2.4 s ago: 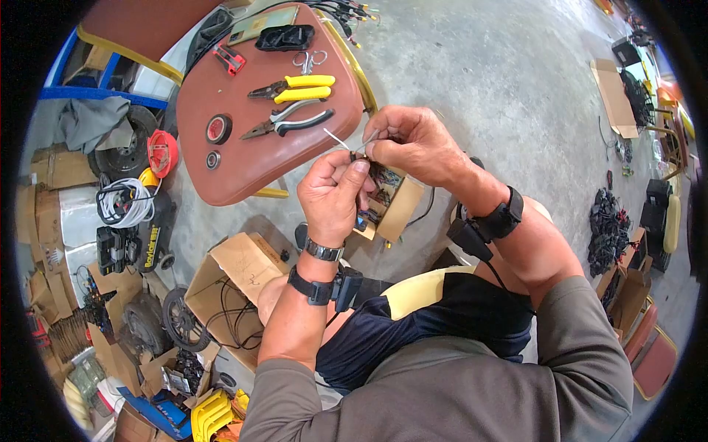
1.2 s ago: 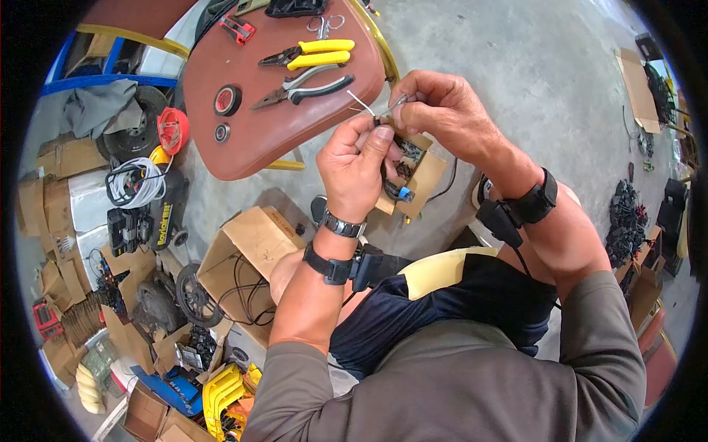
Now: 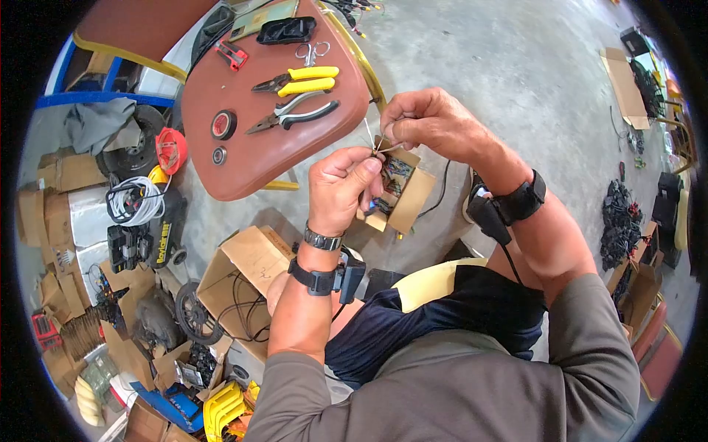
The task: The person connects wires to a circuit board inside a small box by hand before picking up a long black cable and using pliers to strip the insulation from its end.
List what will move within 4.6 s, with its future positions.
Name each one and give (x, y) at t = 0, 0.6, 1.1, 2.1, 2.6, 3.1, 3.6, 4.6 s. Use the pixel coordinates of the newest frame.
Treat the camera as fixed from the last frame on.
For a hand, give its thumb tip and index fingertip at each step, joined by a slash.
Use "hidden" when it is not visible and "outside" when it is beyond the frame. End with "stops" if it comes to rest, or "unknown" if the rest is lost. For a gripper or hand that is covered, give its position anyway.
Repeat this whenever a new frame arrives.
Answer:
black cable with stripped wire ends and blue connector: (374, 156) (373, 151) (371, 147) (379, 148) (379, 150) (381, 150) (386, 155) (388, 157)
left hand: (374, 162)/(378, 158) (376, 160)/(372, 152) (373, 153)/(370, 148) (380, 156)/(377, 152) (379, 159)/(376, 153) (381, 160)/(377, 155) (388, 163)/(385, 156) (392, 166)/(389, 159)
right hand: (392, 132)/(386, 133) (395, 132)/(388, 133) (389, 140)/(384, 136) (388, 140)/(386, 131) (392, 136)/(379, 119) (391, 136)/(385, 127) stops

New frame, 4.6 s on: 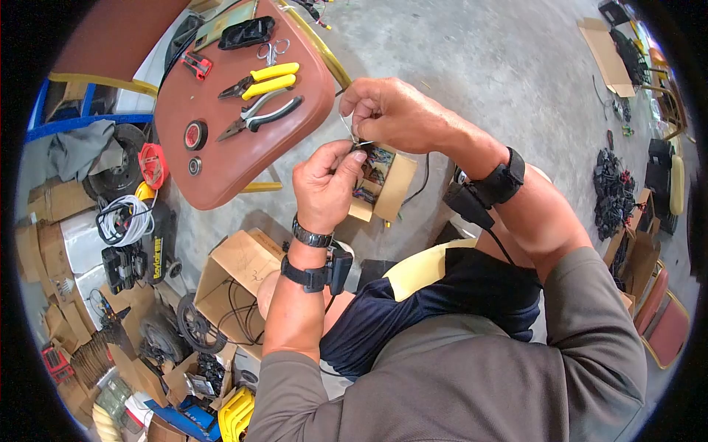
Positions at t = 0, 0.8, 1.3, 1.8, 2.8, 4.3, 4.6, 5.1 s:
black cable with stripped wire ends and blue connector: (356, 147) (357, 148) (361, 150) (351, 147) (326, 154) (343, 146) (334, 140) (341, 144)
left hand: (361, 156)/(358, 149) (359, 156)/(354, 149) (364, 159)/(359, 151) (354, 155)/(351, 150) (331, 161)/(328, 155) (347, 154)/(344, 151) (340, 145)/(337, 142) (346, 153)/(343, 148)
right hand: (360, 127)/(349, 113) (364, 120)/(351, 110) (367, 127)/(353, 116) (366, 123)/(351, 110) (370, 111)/(363, 106) (356, 125)/(348, 121) (356, 142)/(347, 141) (355, 126)/(354, 122)

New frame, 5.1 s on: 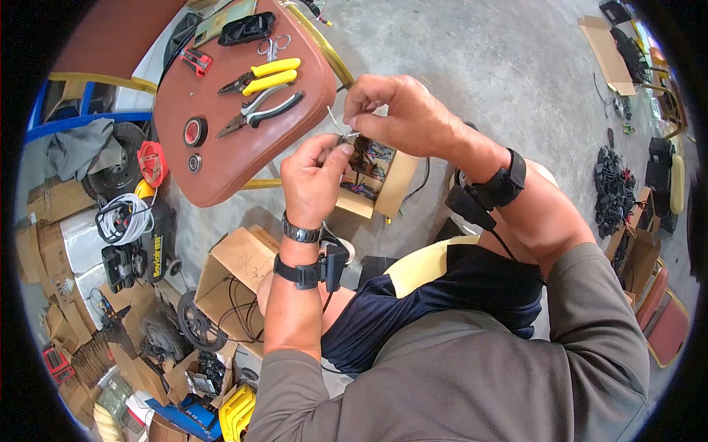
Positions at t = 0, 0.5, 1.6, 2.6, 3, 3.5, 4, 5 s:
black cable with stripped wire ends and blue connector: (343, 139) (348, 145) (345, 141) (344, 147) (346, 144) (354, 151) (352, 144) (352, 140)
left hand: (347, 148)/(344, 144) (352, 154)/(347, 146) (349, 150)/(346, 145) (342, 153)/(345, 153) (344, 149)/(348, 150) (349, 157)/(352, 157) (351, 152)/(352, 149) (347, 146)/(350, 147)
right hand: (357, 121)/(356, 117) (358, 127)/(351, 125) (362, 118)/(345, 109) (365, 132)/(341, 120) (364, 127)/(346, 109) (360, 130)/(343, 115) (369, 142)/(345, 119) (384, 108)/(367, 88)

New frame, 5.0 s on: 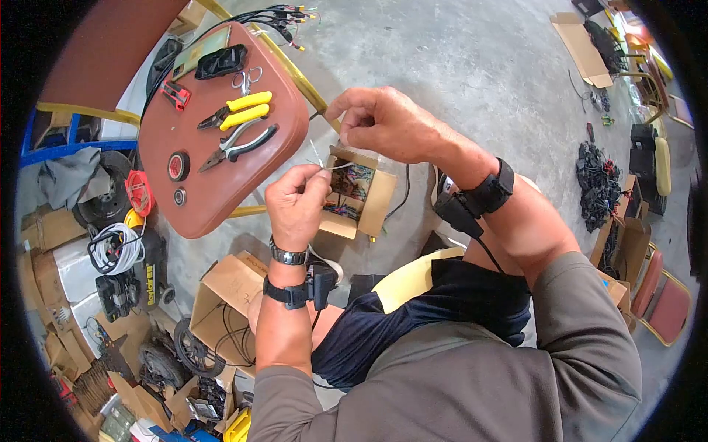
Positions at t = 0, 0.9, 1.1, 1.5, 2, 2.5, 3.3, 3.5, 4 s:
black cable with stripped wire ends and blue connector: (325, 169) (286, 218) (287, 215) (282, 210) (282, 199) (283, 201) (271, 190) (267, 180) (265, 178)
left hand: (321, 176)/(324, 175) (271, 196)/(275, 187) (250, 193)/(254, 187) (229, 188)/(237, 175) (233, 189)/(244, 174) (198, 206)/(218, 185) (187, 195)/(204, 179) (181, 197)/(203, 178) (172, 203)/(191, 199)
right hand: (352, 137)/(335, 119) (323, 213)/(300, 192) (305, 225)/(313, 222) (299, 215)/(313, 225) (311, 204)/(321, 203) (337, 198)/(339, 193) (331, 192)/(328, 184) (333, 184)/(331, 176) (336, 178)/(333, 172)

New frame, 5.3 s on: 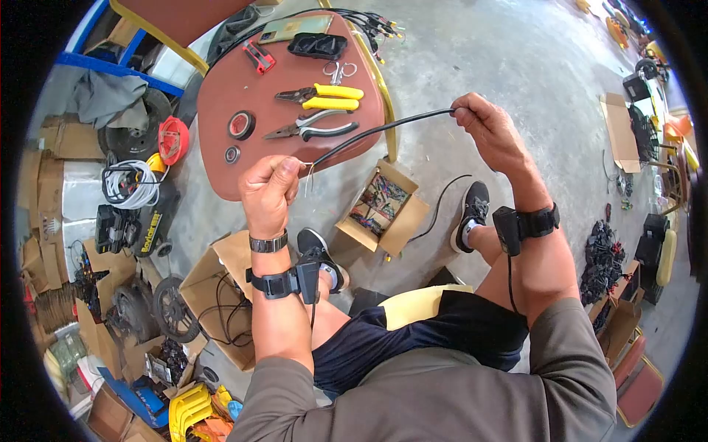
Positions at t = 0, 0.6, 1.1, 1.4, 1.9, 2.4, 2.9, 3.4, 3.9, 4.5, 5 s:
black cable with stripped wire ends and blue connector: (393, 124) (351, 144) (359, 147) (375, 137) (366, 135) (358, 145) (370, 121) (365, 119) (356, 119) (341, 129) (320, 140)
left hand: (289, 161)/(298, 168) (246, 154)/(257, 157) (258, 148)/(267, 155) (285, 151)/(291, 161) (263, 152)/(277, 158) (253, 153)/(267, 154) (231, 157)/(249, 160) (262, 154)/(279, 159) (273, 152)/(282, 150) (253, 161)/(254, 159) (321, 161)/(329, 153)
right hand: (458, 113)/(456, 113) (420, 167)/(419, 168) (426, 146)/(431, 147) (446, 124)/(451, 130) (438, 132)/(446, 148) (422, 149)/(433, 166) (432, 134)/(437, 142) (438, 127)/(441, 129) (442, 130)/(446, 126) (424, 132)/(426, 135) (368, 148)/(367, 143)

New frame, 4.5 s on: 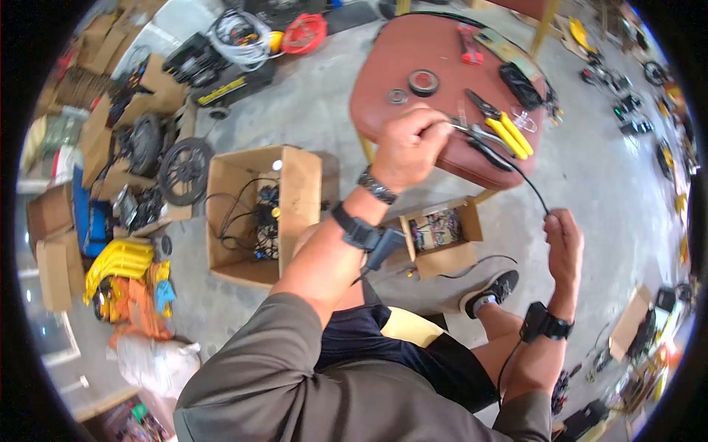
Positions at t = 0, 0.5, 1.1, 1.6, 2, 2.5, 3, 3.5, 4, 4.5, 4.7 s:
black cable with stripped wire ends and blue connector: (518, 169) (492, 159) (421, 113) (403, 95) (420, 97) (411, 87) (395, 79) (422, 74) (398, 76) (403, 76) (404, 73)
left hand: (447, 127)/(447, 126) (494, 179)/(496, 176) (427, 105)/(436, 123) (415, 93)/(421, 104) (456, 124)/(459, 133) (448, 126)/(452, 126) (433, 119)/(437, 112) (424, 121)/(421, 108) (425, 120)/(413, 98) (417, 122)/(412, 98) (414, 120)/(413, 97)
right hand: (551, 218)/(548, 220) (520, 197)/(520, 192) (479, 184)/(478, 192) (463, 176)/(462, 187) (466, 174)/(457, 183) (452, 188)/(446, 190) (451, 183)/(443, 190) (442, 178)/(437, 186) (451, 182)/(445, 189) stops

